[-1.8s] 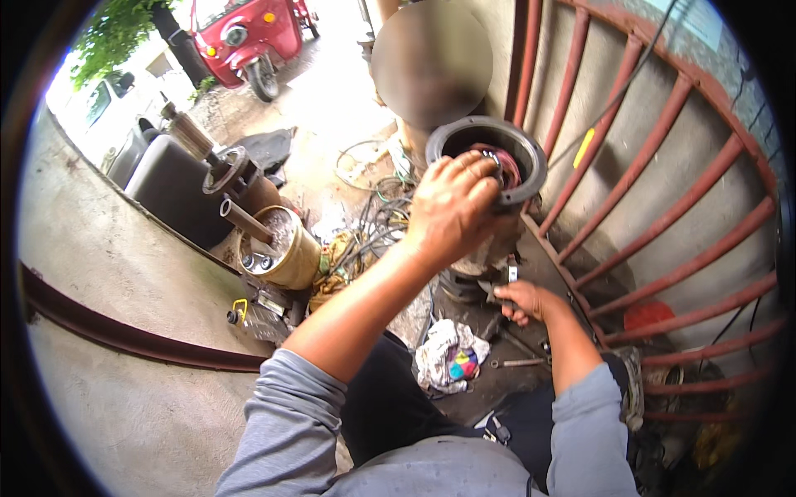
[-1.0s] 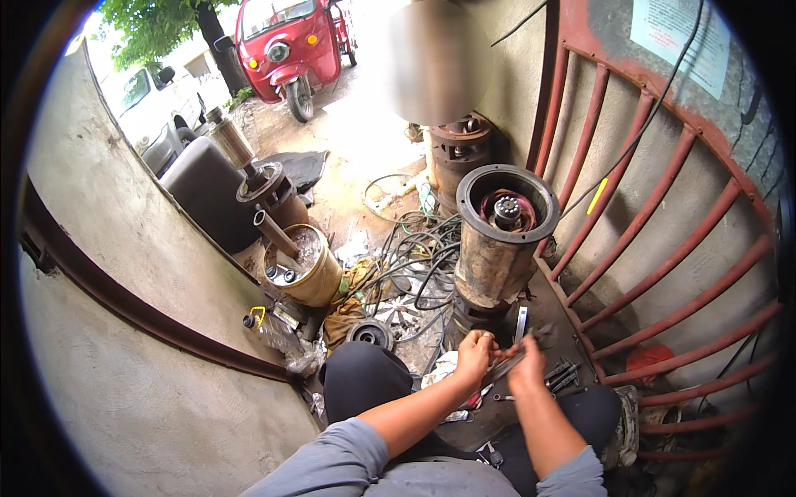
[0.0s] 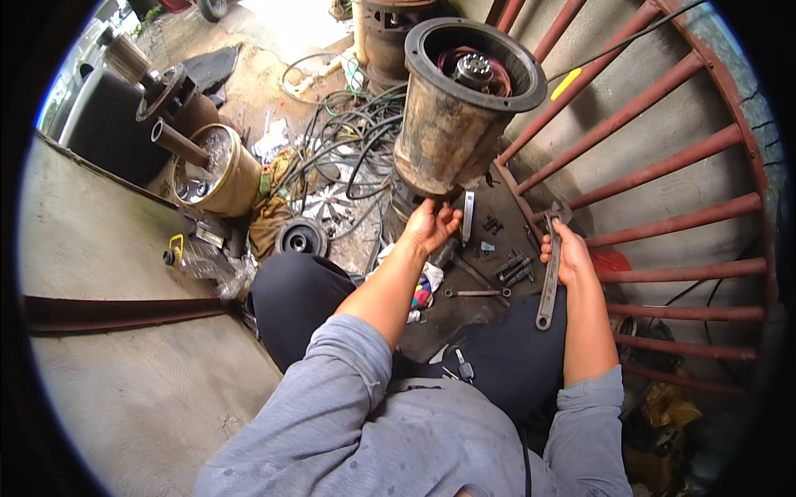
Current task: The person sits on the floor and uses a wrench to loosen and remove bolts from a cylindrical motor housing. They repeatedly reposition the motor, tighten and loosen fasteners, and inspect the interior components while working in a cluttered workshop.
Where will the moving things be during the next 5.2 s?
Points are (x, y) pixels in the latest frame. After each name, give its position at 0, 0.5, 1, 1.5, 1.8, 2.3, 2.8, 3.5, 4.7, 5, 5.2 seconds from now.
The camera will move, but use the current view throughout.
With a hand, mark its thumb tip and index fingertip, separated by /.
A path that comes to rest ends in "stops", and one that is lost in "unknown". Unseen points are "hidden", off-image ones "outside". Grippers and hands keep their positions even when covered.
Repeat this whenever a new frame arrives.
adjustable steel wrench: (552, 265) (553, 270) (549, 270) (544, 270) (543, 271) stops
right hand: (556, 220)/(549, 230) (550, 221)/(543, 231) (541, 224)/(539, 236) (532, 225)/(532, 237) (531, 225)/(530, 237) (529, 227)/(527, 237) (530, 224)/(527, 237) (526, 227)/(525, 241) stops

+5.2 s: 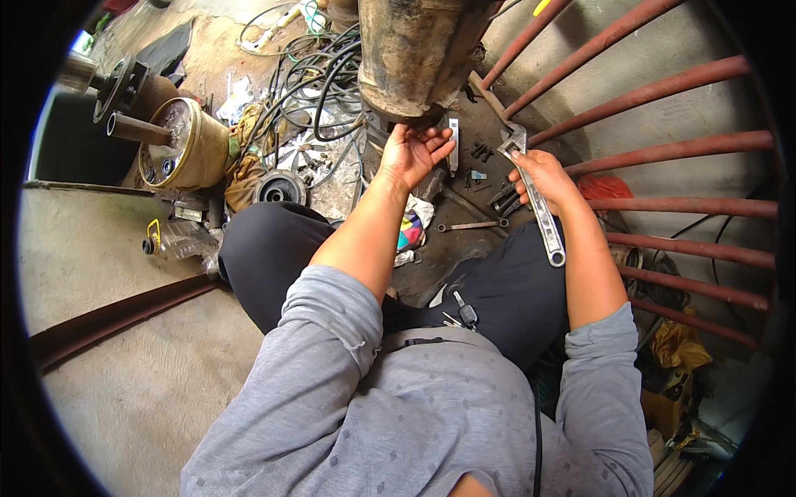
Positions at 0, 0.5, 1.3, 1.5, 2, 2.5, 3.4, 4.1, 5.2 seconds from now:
adjustable steel wrench: (536, 198) (536, 199) (535, 197) (534, 198) (533, 196) (533, 197) (530, 203) (447, 250) (421, 235)
right hand: (513, 153)/(516, 169) (512, 153)/(514, 168) (510, 155)/(512, 167) (511, 154)/(511, 169) (509, 154)/(511, 169) (510, 154)/(511, 167) (503, 163)/(505, 175) (429, 236)/(433, 214) (420, 252)/(416, 237)

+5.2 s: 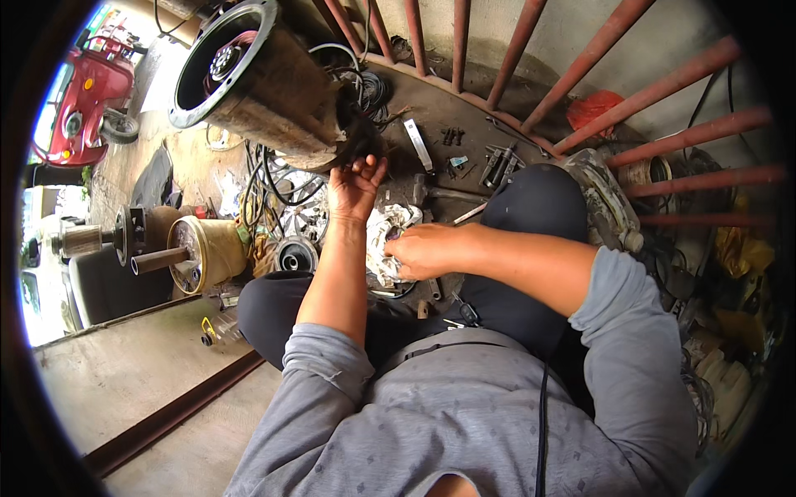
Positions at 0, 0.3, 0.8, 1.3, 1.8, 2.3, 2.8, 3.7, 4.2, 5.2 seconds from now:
cylindrical pump motor housing: (281, 99) (281, 99) (281, 99) (281, 99) (281, 99) (281, 99) (281, 99) (281, 99) (281, 99) (339, 95)
left hand: (342, 155)/(353, 152) (337, 150)/(352, 156) (332, 159)/(343, 151) (325, 161)/(345, 167) (331, 172)/(345, 174) (399, 180)/(402, 181) (444, 156)/(442, 156) (363, 190)/(364, 192) (320, 171)/(332, 166) (298, 161)/(306, 153)
right hand: (403, 271)/(398, 256) (404, 273)/(399, 265) (394, 277)/(389, 274) (378, 272)/(386, 274) (387, 280)/(394, 279) (448, 302)/(437, 297) (425, 300)/(419, 294) (416, 223)/(416, 212) outside (359, 70)/(362, 74)

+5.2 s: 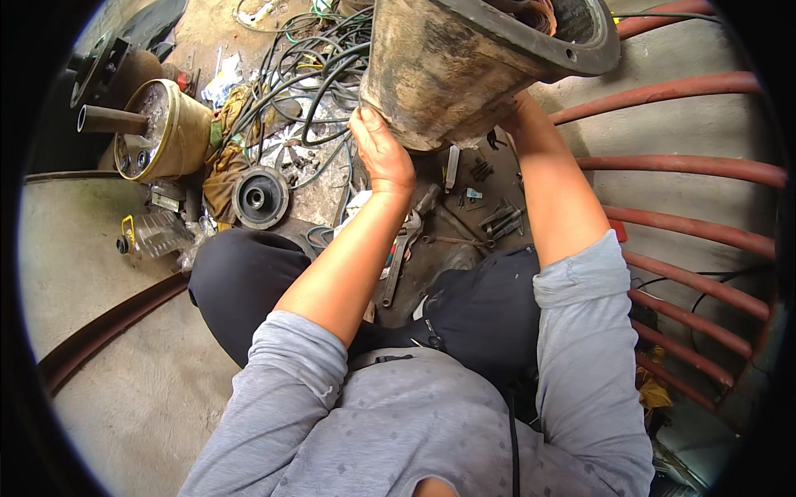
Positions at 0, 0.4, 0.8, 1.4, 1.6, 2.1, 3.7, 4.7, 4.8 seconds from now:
cylindrical pump motor housing: (450, 77) (442, 81) (442, 83) (428, 99) (419, 91) (404, 83) (459, 81) (438, 87) (432, 72)
left hand: (365, 111)/(367, 102) (359, 111)/(368, 103) (357, 103)/(371, 98) (383, 58)/(389, 55) (367, 58)/(378, 60) (316, 158)/(321, 166) (377, 157)/(383, 172) (378, 169)/(369, 178) (374, 158)/(365, 169)
right hand: (477, 67)/(467, 67) (460, 55)/(449, 58) (463, 59)/(447, 60) (456, 134)/(440, 123) (450, 142)/(446, 134) (427, 166)/(416, 165) outside outside outside

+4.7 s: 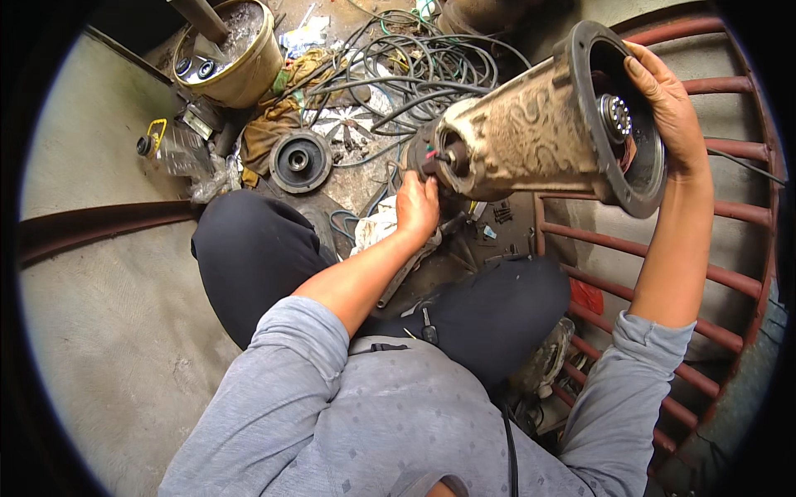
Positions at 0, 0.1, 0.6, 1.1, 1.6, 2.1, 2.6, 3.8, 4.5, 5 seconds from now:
cylindrical pump motor housing: (529, 137) (528, 124) (522, 100) (515, 104) (539, 93) (542, 84) (547, 82) (497, 98) (488, 96) (497, 108)
left hand: (433, 180)/(421, 185) (433, 169)/(420, 175) (428, 119)/(421, 125) (427, 111)/(424, 113) (439, 107)/(439, 108) (448, 95)/(448, 98) (456, 92)/(452, 96) (409, 34)/(401, 49) outside outside/(573, 3)
right hand: (630, 61)/(606, 42) (634, 56)/(612, 43) (637, 53)/(626, 58) (642, 62)/(626, 66) (649, 60)/(633, 61) (637, 49)/(633, 54) (640, 48)/(637, 51) (623, 51)/(610, 48) (623, 63)/(607, 49) (636, 91)/(645, 58)

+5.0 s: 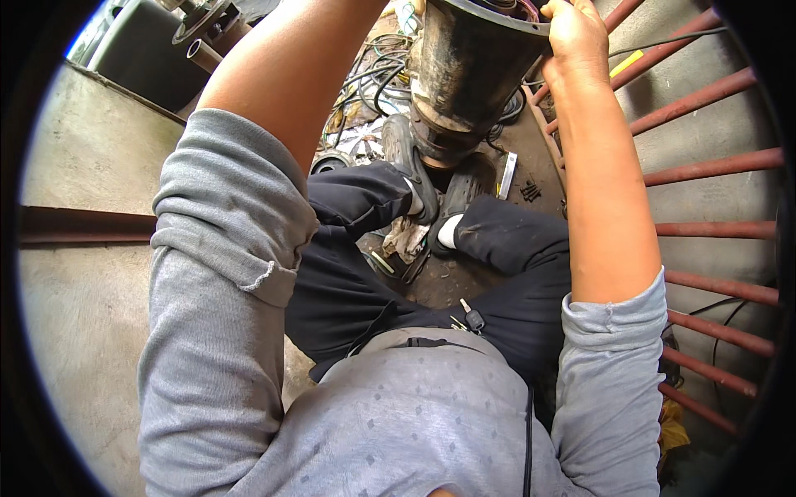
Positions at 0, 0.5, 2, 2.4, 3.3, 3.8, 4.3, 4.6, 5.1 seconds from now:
cylindrical pump motor housing: (465, 77) (465, 74) (466, 76) (466, 72) (471, 70) (484, 75) (473, 70) stops
left hand: outside outside outside outside outside outside outside (419, 93)/(431, 105) (419, 88)/(426, 104)

